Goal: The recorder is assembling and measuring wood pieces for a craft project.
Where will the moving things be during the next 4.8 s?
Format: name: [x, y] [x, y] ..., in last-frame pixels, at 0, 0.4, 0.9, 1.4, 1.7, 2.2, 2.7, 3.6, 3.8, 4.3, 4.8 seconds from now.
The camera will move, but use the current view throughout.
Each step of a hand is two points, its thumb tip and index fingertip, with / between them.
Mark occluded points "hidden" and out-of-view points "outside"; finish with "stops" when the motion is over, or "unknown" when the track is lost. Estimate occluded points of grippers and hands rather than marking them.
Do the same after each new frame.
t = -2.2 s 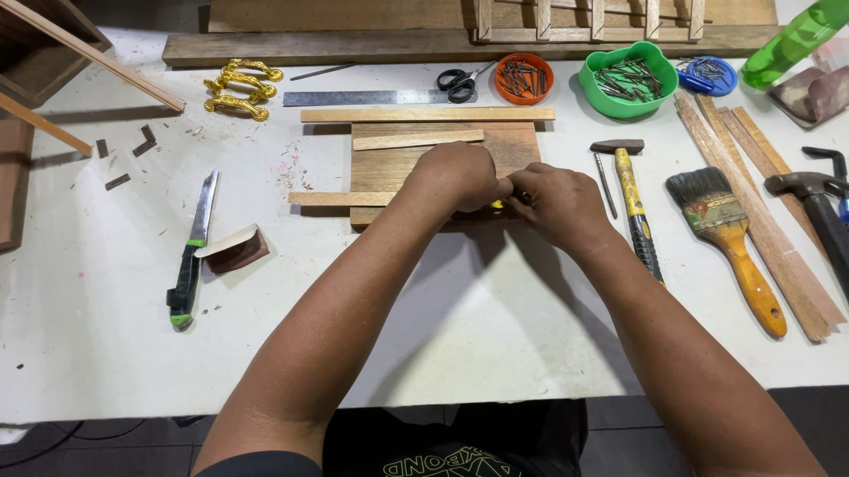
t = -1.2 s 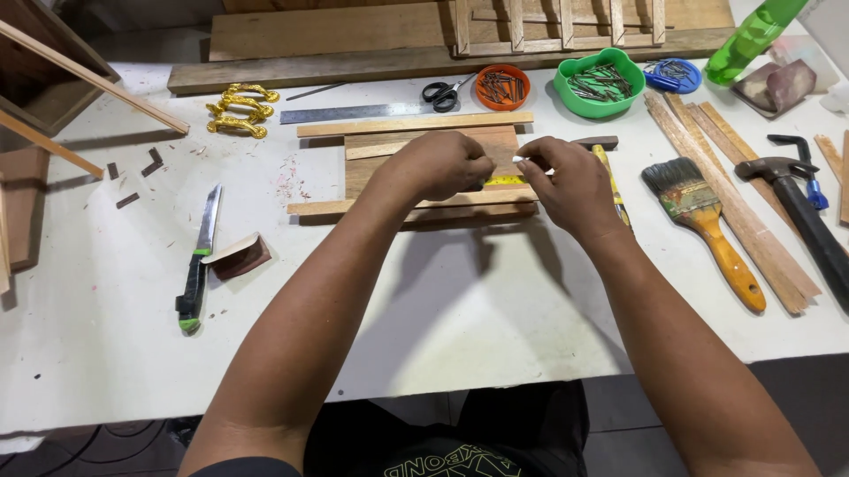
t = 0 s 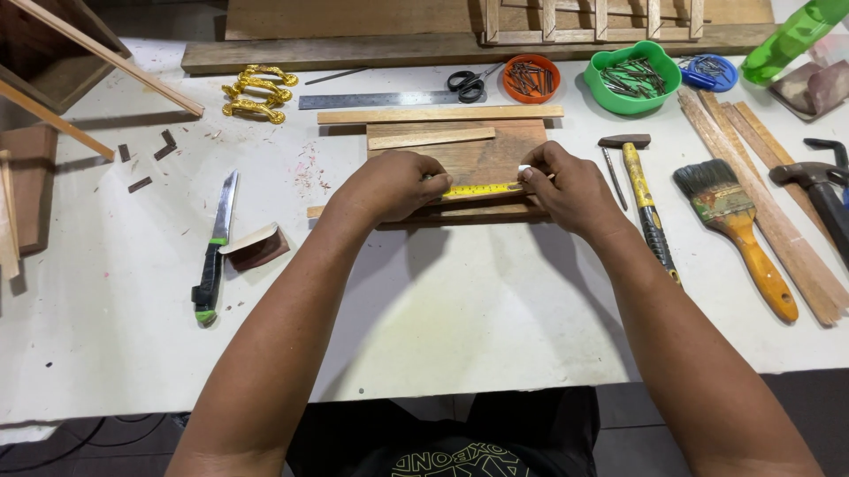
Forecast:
green and black tape measure with yellow blade: [446, 192] [437, 192] [446, 194] [448, 196] hidden hidden hidden [377, 180] [375, 183] [346, 190] [378, 203]
small white chalk piece: [524, 168] [523, 170] [519, 170] [481, 175] [471, 175] [456, 175] [442, 176] [404, 150] [394, 144] [427, 131] [468, 166]
left hand: [449, 181]/[441, 182] [444, 187]/[433, 189] [443, 190]/[430, 195] [445, 191]/[432, 195] [442, 196]/[431, 198] [445, 193]/[428, 201] [445, 188]/[427, 169] [399, 186]/[373, 160] [395, 185]/[370, 164] [322, 189]/[328, 191] [363, 202]/[346, 209]
right hand: [525, 171]/[531, 170] [526, 174]/[531, 170] [524, 174]/[526, 171] [485, 175]/[489, 170] [452, 189]/[455, 183] [455, 189]/[451, 182] [454, 179]/[450, 172] [407, 153]/[408, 154] [394, 146]/[397, 146] [428, 132]/[431, 134] [470, 169]/[474, 166]

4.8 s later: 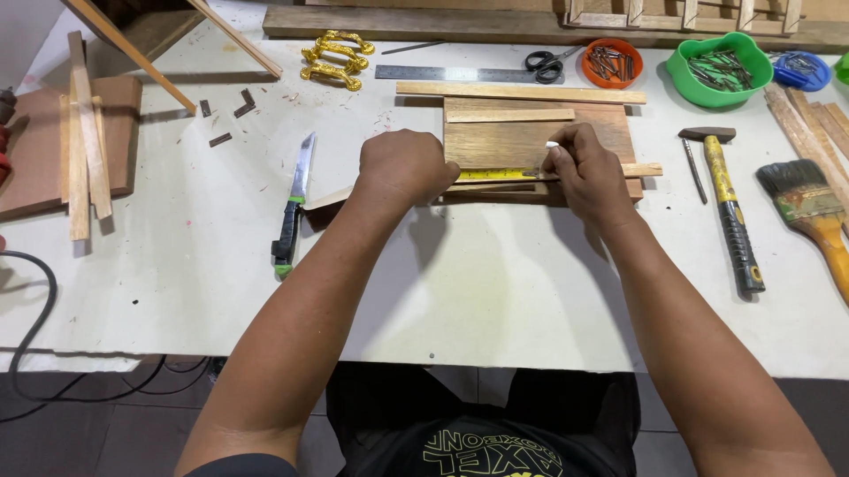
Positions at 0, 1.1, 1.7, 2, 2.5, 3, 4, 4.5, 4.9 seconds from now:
green and black tape measure with yellow blade: [459, 175] [474, 181] [472, 178] [466, 187] [470, 183] [473, 179] [500, 186] [460, 187] [385, 149]
small white chalk piece: [552, 144] [549, 171] [502, 159] hidden hidden hidden [511, 151] [464, 162] hidden
left hand: [449, 171]/[428, 178] [438, 184]/[430, 179] [435, 181]/[429, 173] [438, 177]/[431, 171] [443, 180]/[430, 171] [444, 175]/[431, 169] [509, 205]/[488, 149] [476, 202]/[462, 153] [391, 164]/[392, 125]
right hand: [554, 148]/[557, 145] [552, 175]/[558, 167] [505, 161]/[511, 156] [474, 172]/[476, 167] [472, 174]/[473, 167] [474, 164]/[478, 157] [515, 154]/[514, 153] [470, 167]/[476, 163] [398, 136]/[409, 130]

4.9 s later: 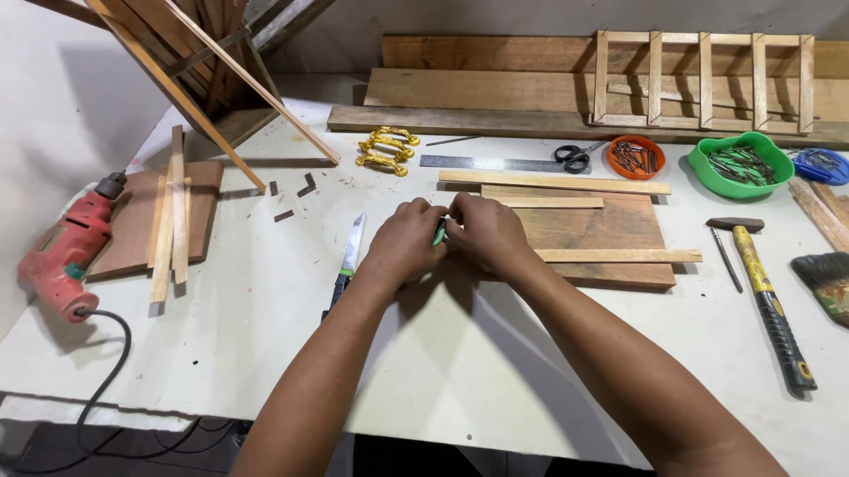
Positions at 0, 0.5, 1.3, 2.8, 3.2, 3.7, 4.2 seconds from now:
green and black tape measure with yellow blade: [438, 233] [429, 228] [418, 235] stops
steel ruler: [504, 164] [504, 164] [504, 164] [506, 173] [501, 161] [476, 140] [547, 146]
long light wooden strip: [552, 256] [552, 256] [572, 266] [556, 251] stops
left hand: [440, 245]/[443, 211] [433, 239]/[435, 210] [546, 280]/[544, 256] [488, 179]/[487, 163] [482, 157]/[485, 158] [462, 135]/[469, 130] [534, 139]/[528, 97]
right hand: [448, 221]/[458, 216] [445, 223]/[453, 218] [595, 263]/[592, 252] [525, 185]/[530, 171] [526, 167]/[525, 158] [509, 149]/[511, 142] [577, 181]/[564, 180]

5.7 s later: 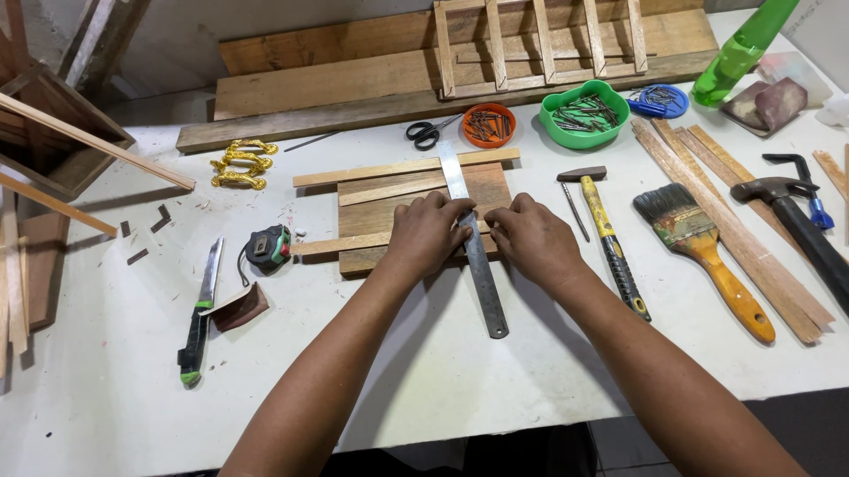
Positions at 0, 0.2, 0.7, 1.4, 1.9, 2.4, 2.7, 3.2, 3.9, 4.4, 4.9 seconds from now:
small white chalk piece: [300, 235] [300, 235] hidden hidden hidden [487, 220] [479, 217] [475, 221] [486, 217] [485, 188] [473, 155]
left hand: [470, 230]/[470, 204] [471, 232]/[474, 206] [380, 228]/[377, 205] [292, 232]/[290, 220] [412, 211]/[411, 189] [470, 242]/[467, 217] [470, 244]/[466, 223] [470, 243]/[467, 224] [470, 243]/[466, 222] [463, 201]/[452, 172] [440, 169]/[441, 147]
right hand: [493, 231]/[491, 218] [493, 233]/[492, 217] [390, 227]/[385, 208] [312, 231]/[313, 227] [421, 213]/[423, 202] [489, 223]/[495, 212] [484, 223]/[482, 215] [480, 225]/[479, 216] [494, 224]/[489, 217] [488, 190]/[489, 182] [474, 156]/[476, 148]

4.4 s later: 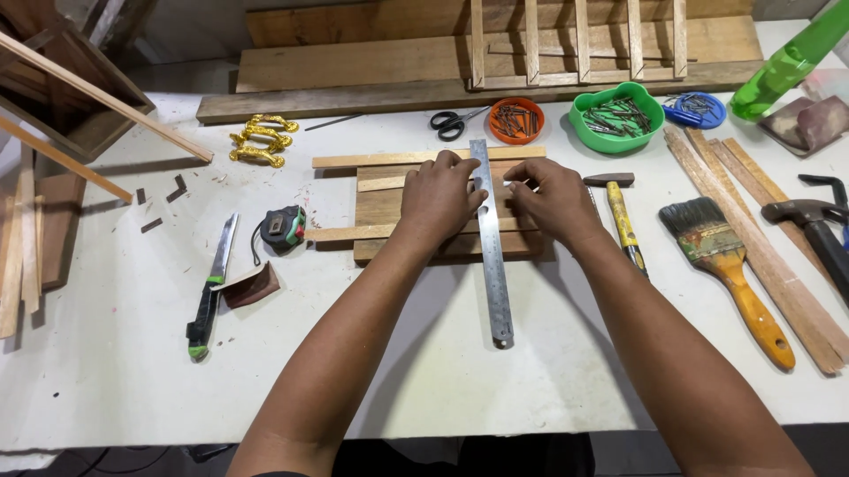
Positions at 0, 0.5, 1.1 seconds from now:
small white chalk piece: [508, 184] [497, 149] [502, 178]
left hand: [483, 195]/[474, 164] [462, 159]/[464, 136] [490, 206]/[478, 180]
right hand: [510, 186]/[512, 178] [499, 149]/[501, 140] [506, 180]/[502, 178]

